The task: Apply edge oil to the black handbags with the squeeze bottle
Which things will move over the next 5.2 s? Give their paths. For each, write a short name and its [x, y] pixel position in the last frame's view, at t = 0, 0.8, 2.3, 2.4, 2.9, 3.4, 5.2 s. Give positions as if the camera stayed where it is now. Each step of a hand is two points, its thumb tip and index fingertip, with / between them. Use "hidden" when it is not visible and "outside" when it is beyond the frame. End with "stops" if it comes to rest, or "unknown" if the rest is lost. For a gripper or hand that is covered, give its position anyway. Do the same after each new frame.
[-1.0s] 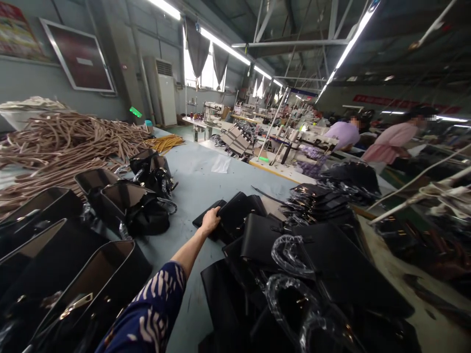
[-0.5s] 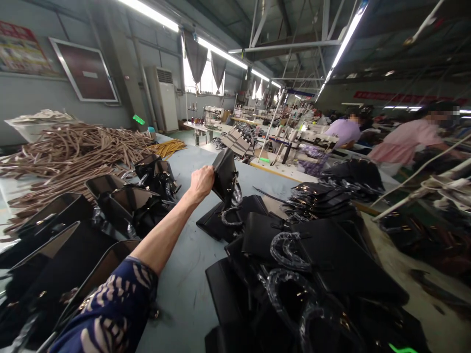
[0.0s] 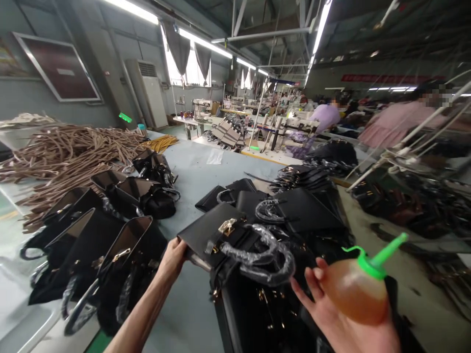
black handbag with plastic-wrapped handles: [219, 238] hidden [199, 319] [200, 322] [214, 331] [224, 333] [186, 305]
amber squeeze bottle with green nozzle: [356, 288] [274, 317] outside outside outside [352, 315] [225, 246]
right hand: [372, 279]/[334, 261] [285, 308]/[262, 298] outside/[279, 318] outside/[280, 321] outside/[315, 345] [350, 307]/[315, 289] [233, 239]/[228, 239]

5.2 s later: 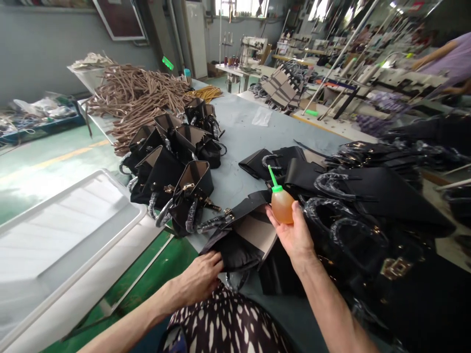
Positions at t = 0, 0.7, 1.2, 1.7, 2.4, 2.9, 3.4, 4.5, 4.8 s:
black handbag with plastic-wrapped handles: [241, 238] [237, 244] [238, 246] [220, 269] [212, 268] [220, 266] [220, 267] [250, 272] [244, 289]
amber squeeze bottle with green nozzle: [283, 205] [271, 201] [297, 214] [296, 235] [253, 223] [268, 219] [265, 223] [363, 291] [370, 289]
left hand: [220, 281]/[223, 275] [210, 251]/[210, 246] [211, 244]/[215, 241] [201, 271]/[197, 284] [205, 263]/[194, 252] [191, 262]/[201, 253] unknown
right hand: [296, 201]/[286, 200] [285, 197]/[277, 195] [313, 208]/[301, 206] [316, 227]/[285, 220] [269, 215]/[252, 210] [283, 213]/[268, 209] [280, 215]/[265, 211] [379, 289]/[354, 267] unknown

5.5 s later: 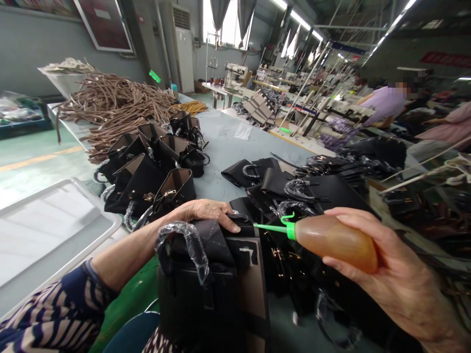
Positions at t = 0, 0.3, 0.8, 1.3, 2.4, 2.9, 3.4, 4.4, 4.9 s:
black handbag with plastic-wrapped handles: [213, 284] [212, 284] [215, 281] [216, 280] [218, 282] [221, 281] [223, 281] [225, 277] [230, 262]
amber squeeze bottle with green nozzle: [333, 242] [335, 247] [332, 241] [332, 245] [330, 243] [331, 243] [332, 257] [330, 290] [327, 302]
right hand: [327, 258]/[337, 219] [328, 263]/[333, 227] [327, 258]/[336, 224] [325, 257]/[332, 226] [328, 253]/[329, 222] [329, 255]/[328, 224] [329, 271]/[325, 238] [329, 308]/[319, 266] [330, 322]/[316, 278]

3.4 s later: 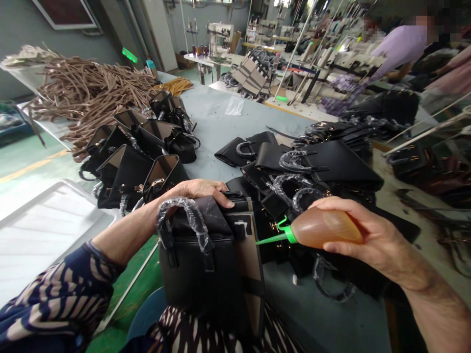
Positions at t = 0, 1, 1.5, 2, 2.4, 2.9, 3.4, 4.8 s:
black handbag with plastic-wrapped handles: [211, 263] [213, 259] [215, 245] [217, 229] [227, 209] [236, 203] [229, 205] [223, 209]
amber squeeze bottle with green nozzle: [324, 228] [322, 259] [319, 270] [334, 254] [339, 235] [341, 215] [340, 216] [326, 225]
right hand: [320, 242]/[317, 209] [321, 276]/[311, 237] [322, 288]/[309, 248] [340, 256]/[330, 229] [342, 239]/[341, 216] [337, 218]/[343, 200] [336, 223]/[342, 200] [323, 232]/[325, 208]

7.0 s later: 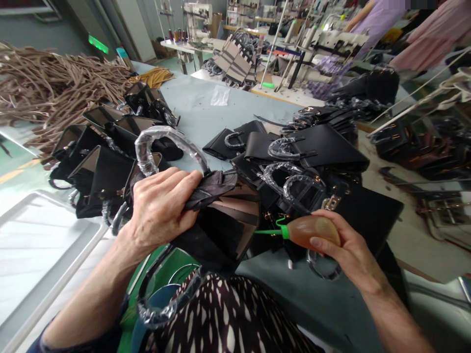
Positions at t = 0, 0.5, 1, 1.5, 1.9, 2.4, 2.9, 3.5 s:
black handbag with plastic-wrapped handles: [208, 222] [207, 221] [207, 221] [206, 219] [206, 219] [204, 215] [203, 212] [208, 213]
amber squeeze bottle with green nozzle: [311, 232] [311, 237] [307, 243] [304, 253] [301, 257] [306, 267] [321, 279] [318, 247]
left hand: [196, 195]/[205, 183] [199, 193]/[205, 182] [198, 193]/[205, 181] [200, 193]/[204, 181] [198, 193]/[203, 180] [195, 189]/[201, 174] [190, 185]/[194, 171] [189, 187]/[193, 171]
right hand: [309, 235]/[313, 217] [310, 241]/[311, 219] [306, 246]/[307, 223] [304, 257]/[303, 230] [301, 262]/[300, 234] [305, 275]/[304, 241] [318, 290]/[318, 250] [315, 255]/[322, 227]

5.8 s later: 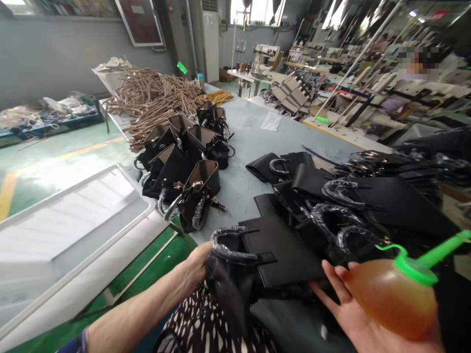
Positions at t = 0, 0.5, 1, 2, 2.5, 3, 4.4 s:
black handbag with plastic-wrapped handles: [261, 260] [232, 281] [219, 267] [213, 242] [212, 245] [220, 249] [228, 257]
amber squeeze bottle with green nozzle: [390, 296] [286, 224] [252, 201] [243, 197] [242, 198] [254, 211] [275, 232]
right hand: [422, 289]/[369, 265] [307, 214]/[283, 211] [267, 193]/[253, 192] [254, 188]/[243, 190] [253, 189]/[243, 192] [265, 204]/[252, 207] [282, 226]/[268, 224]

